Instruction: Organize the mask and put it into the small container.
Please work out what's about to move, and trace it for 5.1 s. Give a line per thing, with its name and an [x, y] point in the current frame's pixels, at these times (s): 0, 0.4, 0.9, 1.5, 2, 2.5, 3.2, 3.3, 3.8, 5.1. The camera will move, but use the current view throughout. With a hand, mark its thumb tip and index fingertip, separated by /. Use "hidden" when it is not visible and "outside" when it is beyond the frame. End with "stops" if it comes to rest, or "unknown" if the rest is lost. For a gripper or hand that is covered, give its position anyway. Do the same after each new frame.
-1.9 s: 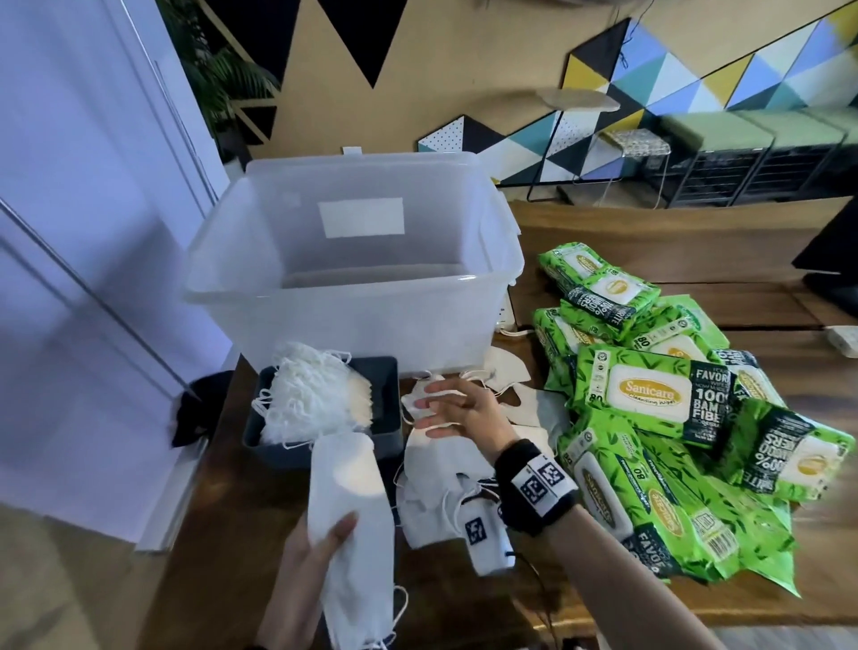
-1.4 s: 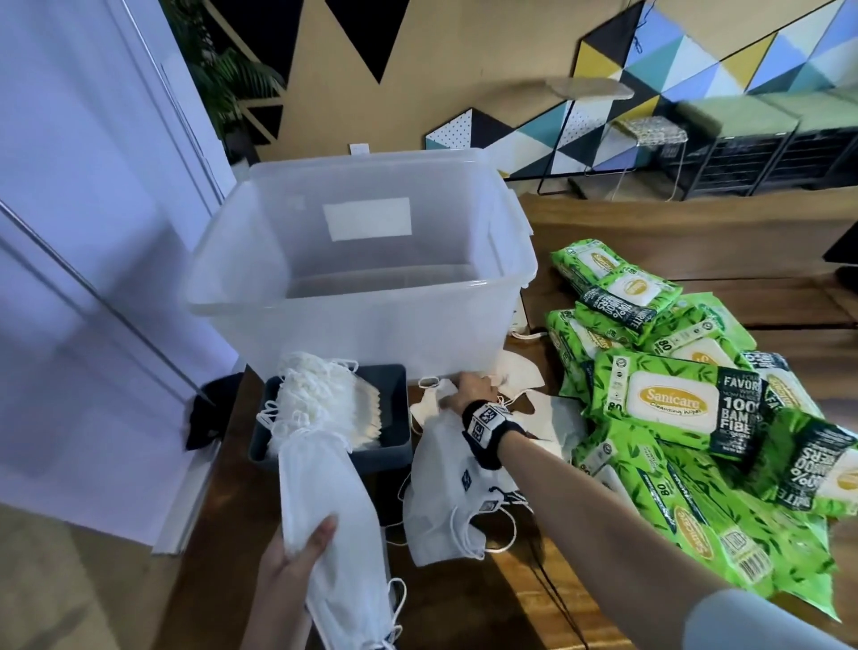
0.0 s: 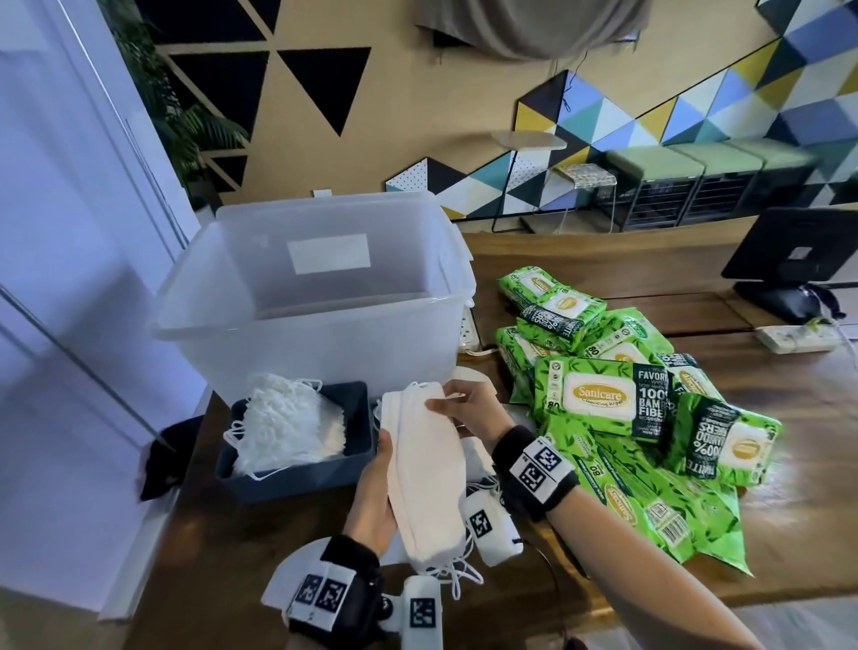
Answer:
stack of long white masks: [421, 476] [383, 477] [304, 500] [358, 448] [391, 449] [322, 487] [217, 531] [223, 530] [252, 517] [375, 471]
long white mask: hidden hidden [404, 419] [425, 351] [400, 453] hidden hidden hidden hidden hidden
long white mask: hidden hidden hidden hidden hidden hidden hidden hidden [436, 501] [381, 475]
left hand: [391, 431]/[415, 442] [381, 455]/[382, 451] [294, 466]/[299, 464] [354, 426]/[355, 416] [367, 411]/[388, 415] [313, 470]/[318, 459] [204, 506]/[208, 486] [212, 506]/[218, 492] [242, 491]/[245, 473] [364, 432]/[380, 429]
right hand: [426, 404]/[440, 403] [427, 390]/[430, 393] [406, 423]/[420, 394] [433, 339]/[444, 331] [407, 413]/[421, 403] [458, 417]/[455, 413] [463, 476]/[465, 453] [455, 498]/[463, 476] [414, 503]/[386, 472] [367, 392]/[382, 393]

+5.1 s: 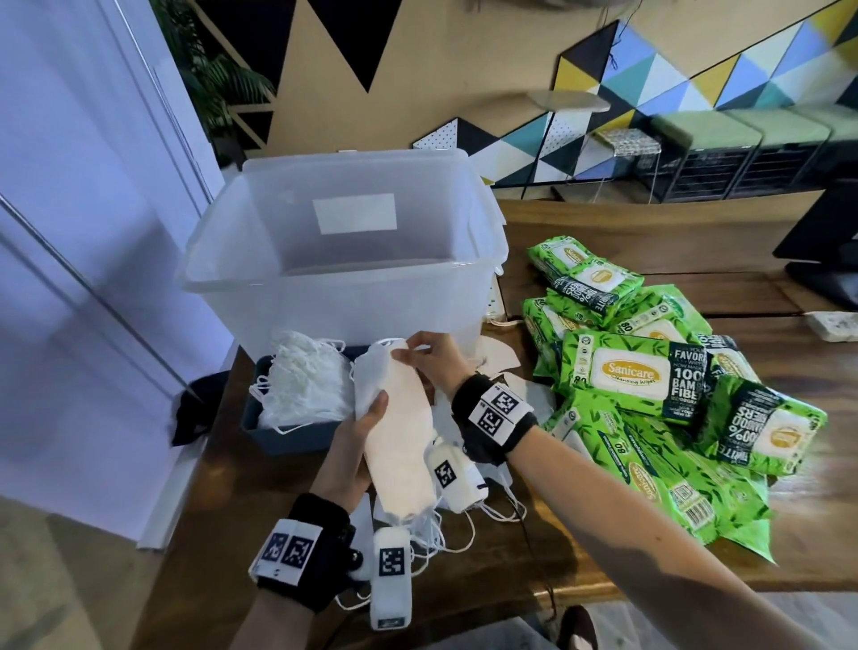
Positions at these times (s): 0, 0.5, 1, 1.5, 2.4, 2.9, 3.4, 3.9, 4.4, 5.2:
stack of long white masks: [395, 432] [309, 443] [269, 455] [267, 458] [380, 432] [404, 437] [396, 439] [401, 434] [411, 430] [371, 394]
long white mask: hidden [466, 431] [484, 405] [483, 427] [485, 392] [439, 426] [452, 405] [409, 434] hidden hidden
left hand: [386, 393]/[401, 391] [308, 427]/[312, 414] [264, 424]/[263, 411] [262, 427]/[263, 413] [374, 411]/[374, 402] [397, 414]/[390, 405] [394, 409]/[393, 403] [365, 396]/[397, 399] [425, 397]/[422, 402] [374, 366]/[354, 368]
right hand: [390, 354]/[405, 356] [465, 414]/[493, 393] [507, 400]/[514, 397] [499, 438]/[529, 412] [514, 435]/[515, 418] [459, 464]/[462, 410] [458, 436]/[477, 382] [422, 458]/[435, 399] [411, 386]/[407, 401] [416, 473]/[408, 461]

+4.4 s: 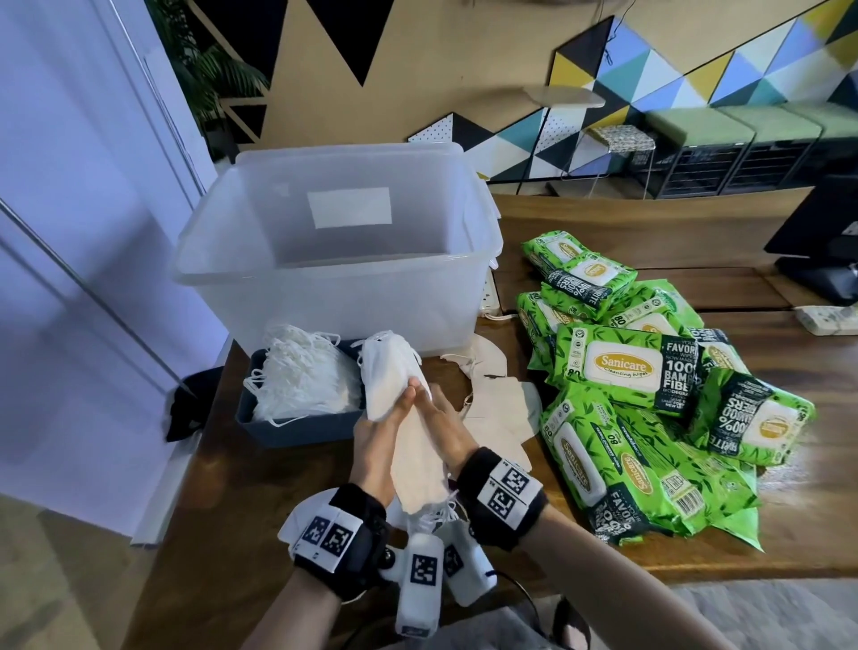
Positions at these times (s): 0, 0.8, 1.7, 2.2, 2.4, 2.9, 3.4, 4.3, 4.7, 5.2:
stack of long white masks: [405, 422] [365, 386] [344, 364] [325, 360] [327, 366] [339, 362] [323, 344] [350, 345] [352, 353] [413, 446]
left hand: [419, 389]/[416, 395] [368, 358]/[348, 361] [355, 335]/[341, 348] [334, 335]/[319, 348] [336, 340]/[322, 351] [349, 336]/[333, 342] [328, 319]/[318, 332] [356, 320]/[344, 328] [362, 328]/[349, 337] [432, 460]/[422, 435]
right hand: [405, 379]/[401, 394] [411, 465]/[402, 453] [402, 443]/[409, 403] [417, 448]/[421, 453] [407, 462]/[415, 463] [396, 431]/[409, 408] [411, 440]/[419, 438] [404, 417]/[413, 415] [407, 457]/[410, 458] [461, 380]/[420, 381]

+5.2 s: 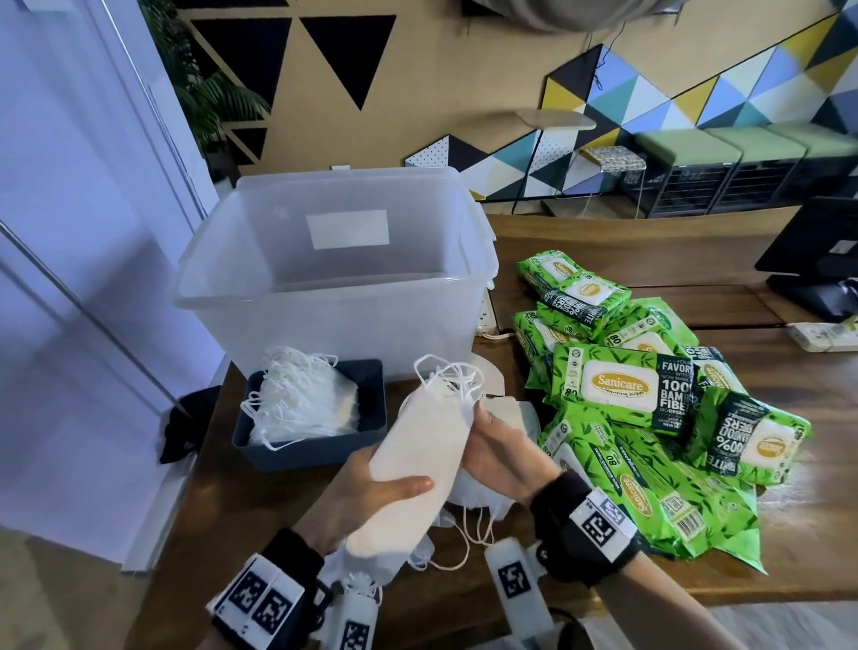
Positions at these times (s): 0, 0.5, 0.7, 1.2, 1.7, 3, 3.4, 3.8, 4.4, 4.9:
stack of long white masks: [413, 472] [402, 483] [396, 485] [387, 482] [384, 482] [390, 487] [393, 485] [395, 482] [397, 471] [395, 482]
left hand: [432, 486]/[421, 460] [429, 494]/[408, 456] [421, 496]/[405, 458] [411, 480]/[401, 458] [404, 500]/[402, 471] [419, 493]/[394, 454] [425, 487]/[401, 453] [421, 474]/[407, 453] [423, 448]/[402, 427] [428, 474]/[409, 448]
right hand: [461, 406]/[420, 405] [452, 402]/[454, 397] [481, 365]/[479, 365] [455, 383]/[463, 362] [462, 401]/[474, 402] [427, 406]/[425, 406] [418, 403]/[415, 397] [426, 360]/[434, 355] [390, 398]/[383, 360] [446, 332]/[450, 342]

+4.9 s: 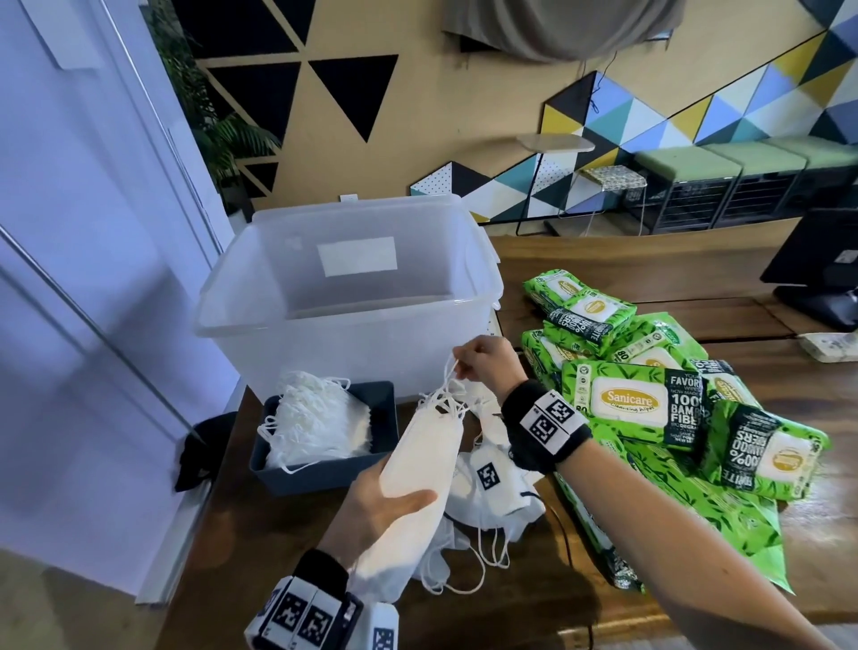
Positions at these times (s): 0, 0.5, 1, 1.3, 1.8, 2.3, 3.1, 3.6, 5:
stack of long white masks: [409, 499] [389, 474] [395, 460] [395, 442] [311, 501] [325, 470] [375, 422] [331, 399] [330, 432]
left hand: [441, 490]/[422, 465] [414, 452]/[405, 453] [408, 434]/[411, 437] [387, 422]/[383, 414] [290, 384]/[275, 401] [309, 416]/[315, 383] [314, 478]/[331, 404] [308, 476]/[326, 417] [320, 477]/[335, 413]
right hand: [454, 349]/[458, 359] [437, 411]/[435, 425] [386, 451]/[391, 440] [389, 458]/[389, 426] [371, 500]/[352, 473] [382, 480]/[375, 486] [436, 451]/[414, 410] [347, 421]/[338, 405] [375, 425]/[346, 404]

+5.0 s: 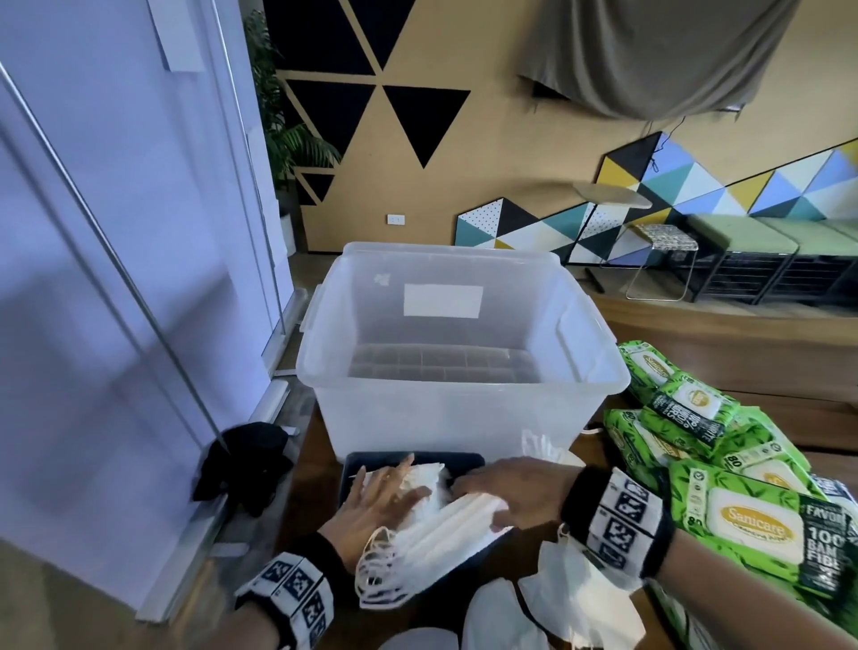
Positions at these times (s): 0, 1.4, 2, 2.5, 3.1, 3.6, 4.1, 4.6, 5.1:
stack of long white masks: [449, 533] [397, 472] [398, 475] [421, 465] stops
white cone-fold mask: [420, 641] [420, 641] [420, 641] [420, 641] [420, 641] [420, 641] [420, 641] outside outside
white cone-fold mask: [500, 619] [500, 619] [500, 619] [500, 619] [500, 619] [500, 619] [500, 619] outside outside
left hand: [404, 564]/[416, 485] [383, 592]/[421, 522] [397, 572]/[420, 480] [332, 472]/[364, 493] [370, 486]/[340, 460] [387, 498]/[354, 473] outside outside outside
right hand: [486, 522]/[448, 489] [421, 471]/[409, 455] [406, 466]/[405, 465] [427, 452]/[433, 480] [419, 440]/[415, 482] [418, 443]/[429, 489] [518, 632]/[508, 625] [494, 601]/[494, 566] [511, 590]/[517, 593]

